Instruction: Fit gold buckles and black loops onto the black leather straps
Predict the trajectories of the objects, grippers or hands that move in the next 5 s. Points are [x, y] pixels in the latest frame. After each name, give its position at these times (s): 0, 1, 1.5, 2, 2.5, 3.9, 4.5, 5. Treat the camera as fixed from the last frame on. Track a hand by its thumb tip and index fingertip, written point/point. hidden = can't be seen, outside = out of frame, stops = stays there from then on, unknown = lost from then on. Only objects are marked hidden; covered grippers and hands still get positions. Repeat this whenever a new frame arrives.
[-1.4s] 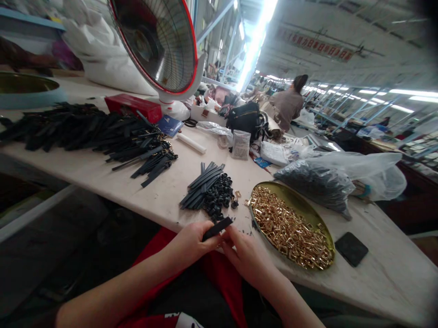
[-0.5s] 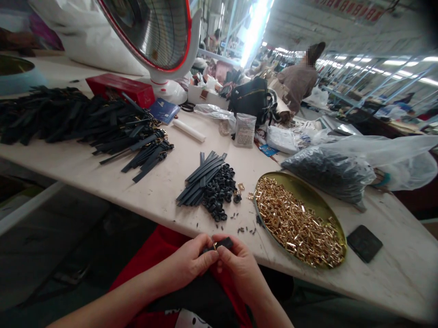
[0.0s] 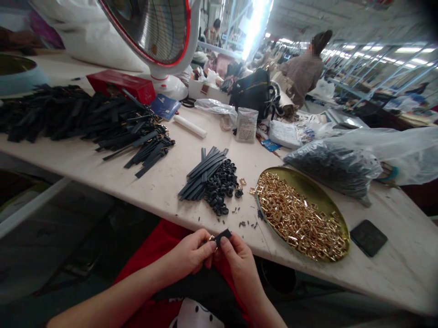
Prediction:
black leather strap: [220, 238] [218, 245] [219, 235] [216, 220] [213, 225] [219, 231] [206, 245] [211, 268]
gold buckle: [213, 240] [207, 248] [211, 231] hidden hidden [213, 227] [220, 241] hidden
small black loop: hidden hidden hidden hidden [234, 195] [219, 229] [214, 245] hidden
left hand: [221, 242]/[213, 250] [214, 254]/[207, 261] [218, 237]/[210, 235] [216, 219]/[215, 225] [210, 228]/[210, 234] [213, 233]/[218, 223] [217, 245]/[211, 244] [210, 283]/[214, 271]
right hand: [220, 240]/[217, 243] [214, 251]/[214, 254] [224, 232]/[218, 243] [236, 197]/[235, 200] [237, 195]/[234, 196] [224, 225]/[222, 226] [218, 246]/[219, 249] [216, 269]/[216, 265]

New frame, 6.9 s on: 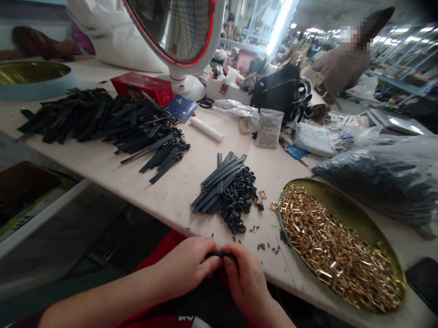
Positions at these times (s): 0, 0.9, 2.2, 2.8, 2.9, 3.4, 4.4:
black leather strap: [220, 255] [163, 175] stops
black leather strap: hidden [224, 160] [223, 253] [238, 236] [240, 240] [231, 262] [243, 235]
small black loop: [260, 206] [260, 206] [259, 222] [256, 234] [254, 236] [251, 257] hidden
left hand: [218, 260]/[218, 270] [225, 165]/[222, 163] [235, 254]/[238, 250] [239, 237]/[242, 250] [241, 245]/[241, 253] [228, 271]/[228, 283] [238, 239]/[236, 251]
right hand: [228, 260]/[221, 258] [246, 233]/[242, 225] [258, 223]/[262, 226] [261, 236]/[259, 230] [260, 241]/[256, 229] [260, 267]/[254, 254] [281, 207]/[282, 207]

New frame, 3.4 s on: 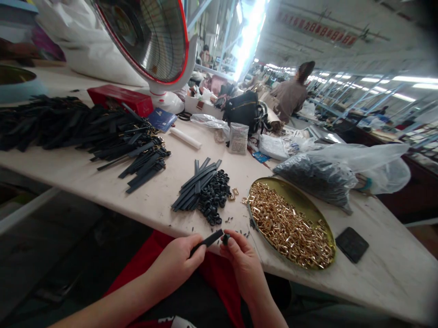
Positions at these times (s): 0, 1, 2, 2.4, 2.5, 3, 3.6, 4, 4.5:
black leather strap: [208, 241] [218, 222] [209, 230] [204, 237] [205, 239] [206, 248] [210, 245] [210, 253] [212, 262]
gold buckle: hidden hidden [213, 244] [211, 247] [212, 250] [217, 240] [207, 244] [204, 255] [206, 267]
left hand: [205, 248]/[205, 259] [214, 224]/[213, 235] [216, 240]/[215, 246] [212, 247]/[211, 253] [212, 249]/[211, 253] [205, 249]/[202, 262] [205, 252]/[206, 260] [209, 258]/[205, 269] [205, 271]/[204, 283]
right hand: [229, 240]/[226, 232] [248, 199]/[249, 200] [210, 247]/[212, 238] [212, 251]/[210, 243] [209, 258]/[207, 243] [219, 241]/[219, 238] [208, 248]/[208, 247] [214, 249]/[210, 254] [216, 259]/[212, 266]

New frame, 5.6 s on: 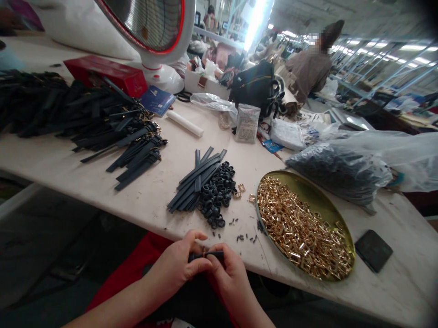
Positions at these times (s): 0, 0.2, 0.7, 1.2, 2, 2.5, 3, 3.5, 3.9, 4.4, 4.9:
black leather strap: [208, 255] [207, 244] [209, 248] [208, 277] [199, 262] [204, 283] [200, 305] [199, 306] [169, 193] [144, 176] [144, 176]
gold buckle: [205, 251] [204, 256] [202, 269] [200, 287] [214, 260] [224, 274] [220, 302] [194, 221] [182, 183] hidden hidden
small black loop: hidden hidden [220, 246] [211, 283] [206, 262] hidden hidden hidden hidden hidden hidden
black leather strap: hidden hidden hidden hidden hidden hidden hidden hidden hidden [205, 163] [207, 249]
left hand: [210, 264]/[208, 250] [206, 249]/[209, 255] [211, 252]/[205, 269] [200, 294]/[211, 279] [207, 265]/[202, 268] [207, 299]/[216, 256] [197, 321]/[208, 306] [198, 319]/outside [167, 198]/[165, 202] [200, 168]/[196, 168] [192, 249]/[189, 248]
right hand: [209, 258]/[208, 262] [222, 237]/[216, 240] [225, 246]/[226, 253] [213, 289]/[216, 279] [211, 265]/[216, 265] [212, 276]/[211, 272] [208, 303]/[205, 303] [210, 302]/[202, 300] [219, 239]/[219, 223] [226, 230]/[222, 224] [229, 255]/[226, 253]

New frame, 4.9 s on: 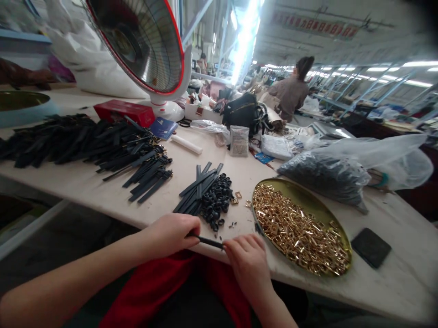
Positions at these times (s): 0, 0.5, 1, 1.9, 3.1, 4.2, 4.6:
black leather strap: [209, 241] [188, 271] [204, 233] [221, 245] [210, 222] [211, 264] [215, 254]
gold buckle: [248, 204] [248, 204] [248, 204] [248, 204] [217, 227] [219, 255] [208, 257]
left hand: [196, 239]/[194, 239] [207, 250]/[199, 260] [204, 239]/[210, 235] [215, 249]/[218, 242] [217, 226]/[217, 231] [209, 271]/[210, 282] [211, 261]/[208, 270]
right hand: [228, 247]/[225, 246] [216, 252]/[211, 252] [225, 220]/[222, 214] [215, 252]/[221, 230] [217, 227]/[217, 237] [219, 255]/[219, 251] [220, 250]/[217, 258]

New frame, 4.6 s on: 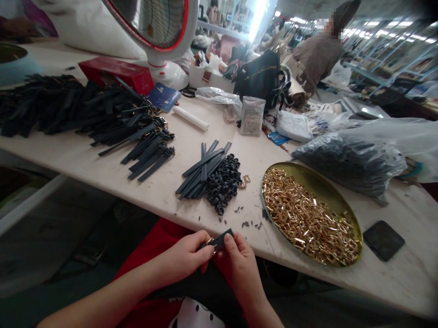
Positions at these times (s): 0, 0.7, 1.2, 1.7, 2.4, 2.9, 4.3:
black leather strap: [219, 241] [219, 252] [196, 240] [202, 244] [219, 236] [204, 275] [204, 272]
gold buckle: [211, 242] [210, 249] hidden hidden [210, 232] [214, 270] [220, 280]
small black loop: hidden hidden [220, 213] [219, 233] [217, 238] hidden hidden
left hand: [215, 249]/[211, 256] [218, 257]/[207, 257] [201, 237]/[196, 249] [207, 241]/[203, 255] [212, 238]/[213, 228] [213, 270]/[208, 266] [201, 290]/[203, 303]
right hand: [225, 237]/[221, 244] [218, 254]/[218, 256] [219, 219]/[219, 221] [223, 233]/[223, 239] [228, 228]/[221, 238] [215, 273]/[216, 276] [206, 280]/[198, 263]

